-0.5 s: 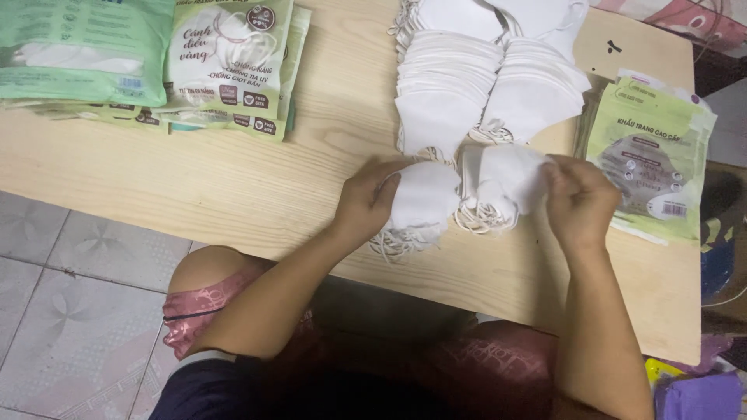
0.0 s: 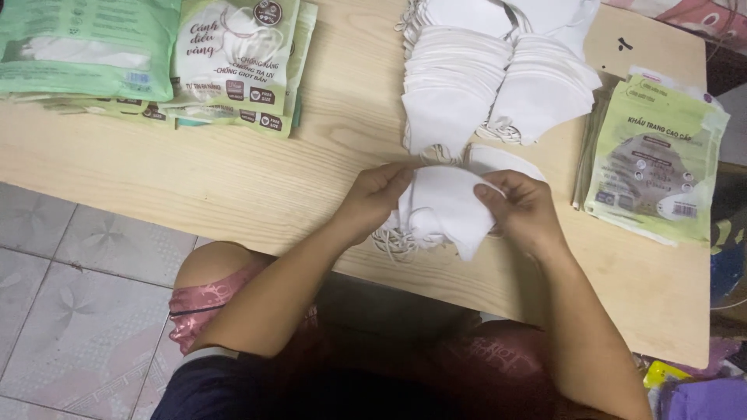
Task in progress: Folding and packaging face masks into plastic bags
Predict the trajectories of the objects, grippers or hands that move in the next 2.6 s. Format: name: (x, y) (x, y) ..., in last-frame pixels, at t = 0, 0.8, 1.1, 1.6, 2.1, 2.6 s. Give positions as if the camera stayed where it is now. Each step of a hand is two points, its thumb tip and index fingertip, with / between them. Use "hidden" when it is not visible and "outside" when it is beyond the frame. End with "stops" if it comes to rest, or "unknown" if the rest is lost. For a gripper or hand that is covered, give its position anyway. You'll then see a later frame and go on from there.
white face mask: (451, 207) (435, 202) (428, 205) (427, 203) (424, 199) hidden
white face mask: (504, 163) (504, 163) (503, 184) (500, 183) (519, 174) (441, 207)
right hand: (477, 187)/(477, 181) (507, 179)/(530, 153) (526, 175)/(532, 165) (527, 182)/(531, 170) (557, 163)/(568, 163) (457, 193)/(459, 185)

